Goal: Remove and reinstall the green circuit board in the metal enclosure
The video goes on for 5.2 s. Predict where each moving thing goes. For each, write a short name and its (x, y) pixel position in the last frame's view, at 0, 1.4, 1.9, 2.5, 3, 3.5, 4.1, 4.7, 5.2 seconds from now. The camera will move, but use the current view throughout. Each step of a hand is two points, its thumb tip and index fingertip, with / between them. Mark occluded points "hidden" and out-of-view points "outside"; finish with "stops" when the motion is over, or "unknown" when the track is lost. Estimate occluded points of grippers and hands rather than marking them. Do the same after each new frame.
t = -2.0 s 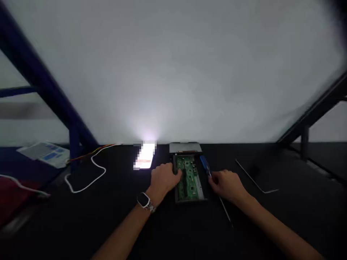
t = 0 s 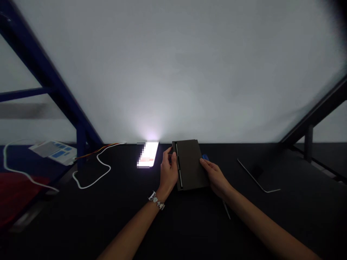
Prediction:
dark gray metal enclosure cover: (190, 164) (183, 153) stops
metal enclosure base with green circuit board: (185, 167) (183, 149) stops
blue-handled screwdriver: (214, 182) (214, 182) (214, 182) (215, 180) (211, 143) (208, 129) (205, 131) (220, 134) (211, 126)
left hand: (175, 153)/(173, 148) (192, 166)/(194, 167) (186, 163)/(187, 160) (189, 162)/(190, 157) (191, 161)/(189, 155) (189, 162)/(189, 155) (189, 163)/(189, 155) (189, 161)/(192, 150) (187, 158)/(191, 151)
right hand: (201, 159)/(193, 161) (194, 160)/(187, 151) (191, 159)/(184, 151) (213, 179)/(221, 182) (207, 144)/(207, 149) (200, 137)/(199, 139) (197, 140)/(197, 142) (211, 141)/(209, 144) (202, 135)/(202, 139)

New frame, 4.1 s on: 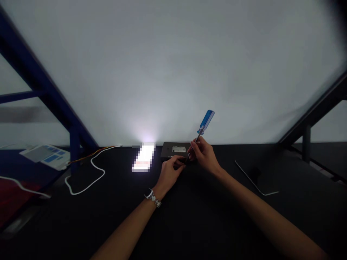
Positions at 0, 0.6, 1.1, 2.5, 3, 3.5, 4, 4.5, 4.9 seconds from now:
blue-handled screwdriver: (199, 135) (215, 138) (205, 130) (189, 134) stops
left hand: (185, 166)/(185, 158) (185, 164)/(189, 153) (183, 161)/(187, 153) (187, 152)/(189, 151) (188, 153)/(189, 150) (186, 151)/(189, 149) stops
right hand: (192, 143)/(192, 145) (206, 144)/(205, 147) (197, 138)/(198, 142) (184, 142)/(183, 142) (185, 142)/(187, 143) (184, 141)/(187, 142) (185, 140)/(193, 144) (187, 140)/(185, 140) (184, 140)/(188, 141)

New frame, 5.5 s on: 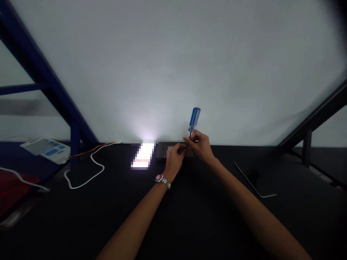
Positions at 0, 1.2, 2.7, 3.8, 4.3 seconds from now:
dark gray metal enclosure cover: hidden hidden (175, 154) (182, 176) (183, 175)
metal enclosure base with green circuit board: (175, 150) (175, 150) (175, 150) (182, 172) (183, 172)
blue-handled screwdriver: (191, 133) (191, 133) (210, 155) (209, 161) (208, 161)
left hand: (188, 149)/(189, 148) (186, 151)/(188, 146) (184, 159)/(185, 143) (189, 163)/(190, 155) (192, 163)/(190, 152)
right hand: (185, 138)/(193, 143) (187, 139)/(189, 143) (206, 157)/(205, 160) (205, 159)/(202, 161) (203, 160)/(200, 162)

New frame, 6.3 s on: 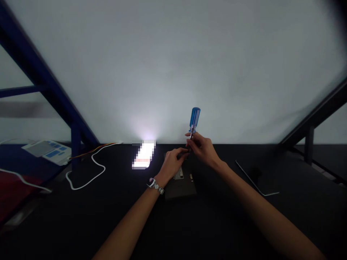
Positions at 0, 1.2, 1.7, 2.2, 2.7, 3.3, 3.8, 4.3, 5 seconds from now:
right hand: (189, 141)/(185, 136) (190, 141)/(188, 141) (190, 142)/(185, 136) (188, 139)/(191, 141) (187, 142)/(187, 135) (188, 142)/(183, 136) (188, 143)/(183, 140) (187, 145)/(188, 146) (191, 142)/(188, 140)

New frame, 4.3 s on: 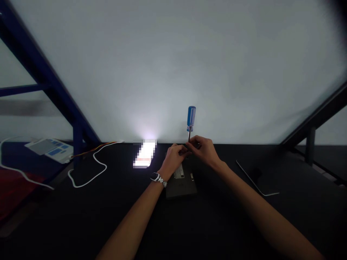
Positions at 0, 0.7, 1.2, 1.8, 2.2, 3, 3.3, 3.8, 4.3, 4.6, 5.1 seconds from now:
blue-handled screwdriver: (190, 132) (195, 129) (194, 131) (193, 132) (194, 130) (206, 126) (208, 129) (195, 160) (200, 161) (201, 161) (203, 168)
left hand: (190, 153)/(188, 154) (189, 152)/(192, 149) (189, 153)/(191, 151) (189, 153)/(192, 150) (191, 152)/(191, 151) (189, 158)/(190, 159) (189, 156)/(190, 157) (188, 158)/(190, 158) (189, 157)/(189, 156) (186, 155)/(186, 155) (169, 155)/(170, 155)
right hand: (188, 144)/(190, 146) (193, 142)/(189, 139) (191, 143)/(188, 141) (190, 143)/(188, 139) (190, 142)/(190, 143) (199, 137)/(197, 138) (201, 139)/(199, 139) (192, 161)/(192, 165) (196, 161)/(196, 165) (198, 160)/(196, 163) (201, 167)/(205, 172)

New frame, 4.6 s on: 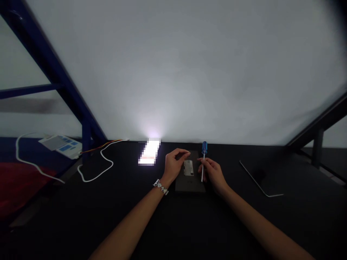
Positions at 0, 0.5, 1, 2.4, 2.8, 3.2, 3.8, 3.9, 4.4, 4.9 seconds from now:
dark gray metal enclosure cover: (190, 175) (190, 175) (190, 175) (196, 166) (190, 164) (213, 149) (194, 142) (186, 139) (182, 146) (186, 147)
metal enclosure base with green circuit board: (190, 170) (190, 170) (190, 170) (196, 176) (190, 170) (186, 165) (193, 182) (192, 184) (196, 183) (194, 181)
blue-handled screwdriver: (203, 160) (206, 167) stops
left hand: (189, 153)/(189, 154) (172, 153)/(173, 153) (173, 152)/(174, 150) (178, 149)/(188, 164) (179, 150)/(183, 154) (176, 150)/(178, 158) (185, 172)/(181, 164) (183, 174)/(180, 165) (183, 173)/(180, 157) (183, 170)/(178, 156)
right hand: (201, 159)/(199, 162) (204, 166)/(207, 171) (206, 172)/(209, 175) (203, 173)/(202, 163) (201, 160)/(196, 168) (224, 146)/(213, 151) (198, 150)/(195, 143) (193, 148)/(189, 142) (187, 151)/(184, 149) (191, 151)/(187, 146)

